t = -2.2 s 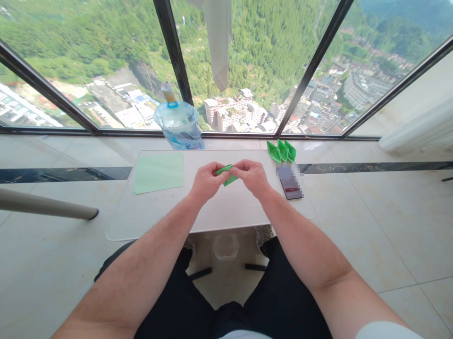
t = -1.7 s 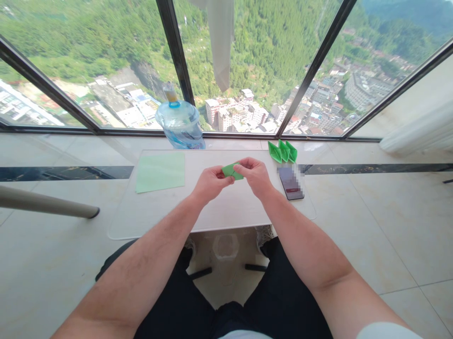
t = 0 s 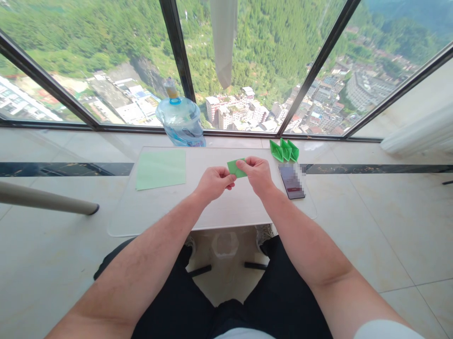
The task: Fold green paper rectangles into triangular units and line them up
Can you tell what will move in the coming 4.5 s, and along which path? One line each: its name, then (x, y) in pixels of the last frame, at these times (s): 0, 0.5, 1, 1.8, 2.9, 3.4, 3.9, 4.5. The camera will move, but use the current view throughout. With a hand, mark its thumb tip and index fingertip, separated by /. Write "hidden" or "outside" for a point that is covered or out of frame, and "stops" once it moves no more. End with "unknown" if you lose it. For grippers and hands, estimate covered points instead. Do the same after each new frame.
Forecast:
folded green paper unit: (236, 169) (230, 165) (229, 177) (219, 164) (221, 179) (231, 165) (233, 168) (228, 169)
left hand: (238, 177)/(232, 182) (233, 169)/(230, 167) (231, 168)/(229, 168) (204, 148)/(201, 153) (225, 157)/(221, 159) (233, 167)/(231, 161) (233, 164)/(231, 160) (232, 166)/(229, 164)
right hand: (236, 162)/(245, 171) (231, 169)/(239, 175) (231, 169)/(233, 173) (234, 164)/(236, 166) (222, 170)/(222, 173) (235, 161)/(237, 163) (231, 162)/(235, 165) (232, 165)/(233, 169)

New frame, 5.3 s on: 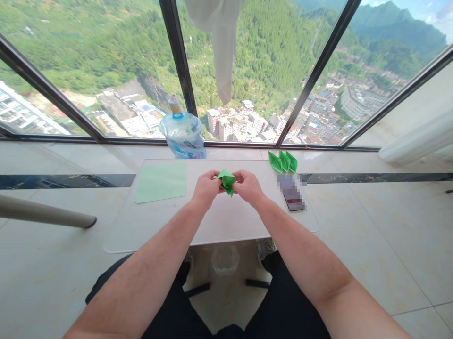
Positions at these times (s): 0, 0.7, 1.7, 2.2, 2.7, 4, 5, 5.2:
folded green paper unit: (227, 182) (228, 181) (227, 178) (220, 172) (223, 171) (222, 173) (224, 168) (224, 168)
left hand: (230, 180)/(227, 177) (233, 185)/(229, 180) (227, 183)/(229, 180) (217, 169)/(216, 170) (228, 177)/(220, 170) (231, 179)/(225, 173) (214, 171)/(215, 165) (212, 172)/(212, 167)
right hand: (232, 186)/(229, 179) (232, 183)/(234, 183) (235, 181)/(233, 181) (233, 176)/(232, 175) (234, 180)/(232, 178) (232, 180)/(233, 178) (242, 172)/(243, 168) (242, 173)/(243, 170)

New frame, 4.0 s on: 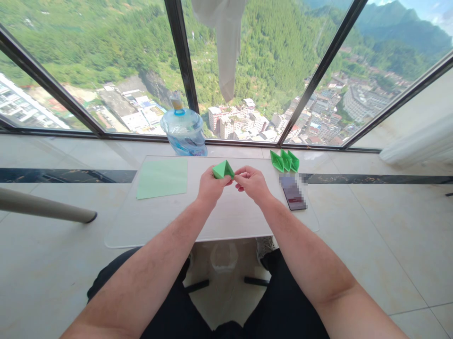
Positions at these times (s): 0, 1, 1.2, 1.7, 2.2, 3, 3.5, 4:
folded green paper unit: (224, 170) (226, 166) (226, 166) (226, 185) (224, 182) (226, 180) stops
left hand: (233, 177)/(227, 171) (215, 169)/(217, 163) (214, 170)/(214, 164) (230, 176)/(231, 172) (233, 183)/(233, 184) (231, 187)/(226, 188) (233, 185)/(229, 188) (232, 181)/(230, 185)
right hand: (233, 178)/(235, 177) (244, 170)/(245, 167) (244, 171)/(245, 168) (242, 181)/(239, 180) (241, 180)/(240, 178) (237, 182)/(236, 179) (235, 180)/(234, 180) (238, 176)/(237, 179)

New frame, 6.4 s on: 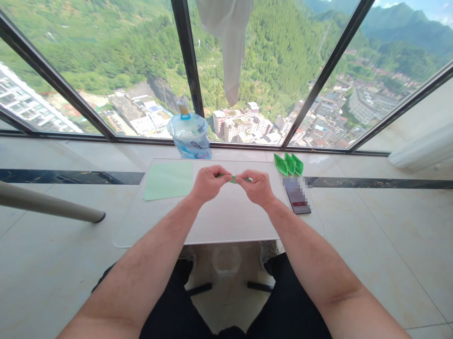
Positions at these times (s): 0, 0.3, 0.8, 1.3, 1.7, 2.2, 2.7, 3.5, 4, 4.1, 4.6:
left hand: (232, 177)/(230, 178) (231, 179)/(231, 181) (229, 181)/(229, 181) (230, 187)/(226, 190) (230, 191)/(225, 196) (231, 193)/(229, 196) (234, 188)/(231, 194) (239, 186)/(234, 179) (241, 179)/(232, 172) stops
right hand: (236, 178)/(236, 182) (236, 181)/(237, 184) (242, 180)/(242, 186) (242, 185)/(241, 189) (241, 187)/(239, 191) (242, 187)/(242, 191) (245, 185)/(244, 188) (245, 175)/(246, 177) (237, 181)/(239, 178) (238, 181)/(238, 178) (243, 183)/(239, 179)

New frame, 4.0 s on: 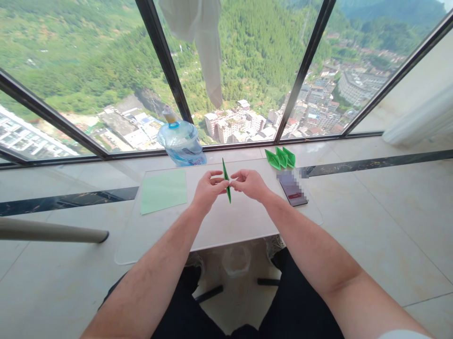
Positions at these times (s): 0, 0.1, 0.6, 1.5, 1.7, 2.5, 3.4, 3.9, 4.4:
folded green paper unit: (226, 180) (227, 180) (229, 179) (227, 185) (226, 184) (220, 182) (262, 157) (265, 155) (266, 156)
left hand: (232, 181)/(223, 174) (232, 181)/(223, 174) (230, 183)/(224, 172) (227, 188)/(227, 182) (227, 189)/(225, 179) (219, 186)/(220, 179) (228, 186)/(217, 174) stops
right hand: (229, 183)/(231, 180) (229, 183)/(230, 179) (235, 184)/(231, 180) (234, 184)/(235, 188) (232, 184)/(232, 183) (231, 195)/(231, 198) (266, 166)/(266, 169) (268, 166)/(268, 169) (269, 166)/(269, 168)

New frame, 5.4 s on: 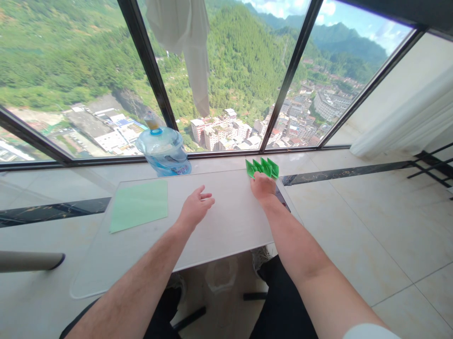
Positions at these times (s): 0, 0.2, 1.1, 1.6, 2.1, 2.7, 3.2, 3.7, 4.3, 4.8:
light green paper sheet: (139, 204) (139, 204) (139, 204) (139, 204) (144, 203) (144, 203) (142, 206) (163, 196) (217, 190) (209, 187)
left hand: (216, 200)/(204, 186) (216, 200)/(204, 186) (214, 200)/(203, 187) (194, 202)/(195, 195) (148, 215)/(152, 205) (148, 217)/(151, 212) (148, 218)/(151, 212) (148, 198)/(141, 193) (209, 192)/(205, 192) (199, 190)/(198, 187)
right hand: (254, 179)/(255, 180) (254, 179)/(254, 180) (254, 178)/(255, 179) (209, 196)/(214, 199) (160, 206)/(163, 196) (157, 206)/(161, 196) (159, 200)/(160, 198) (181, 189)/(182, 192) (232, 192)/(238, 195) (224, 187)/(230, 189)

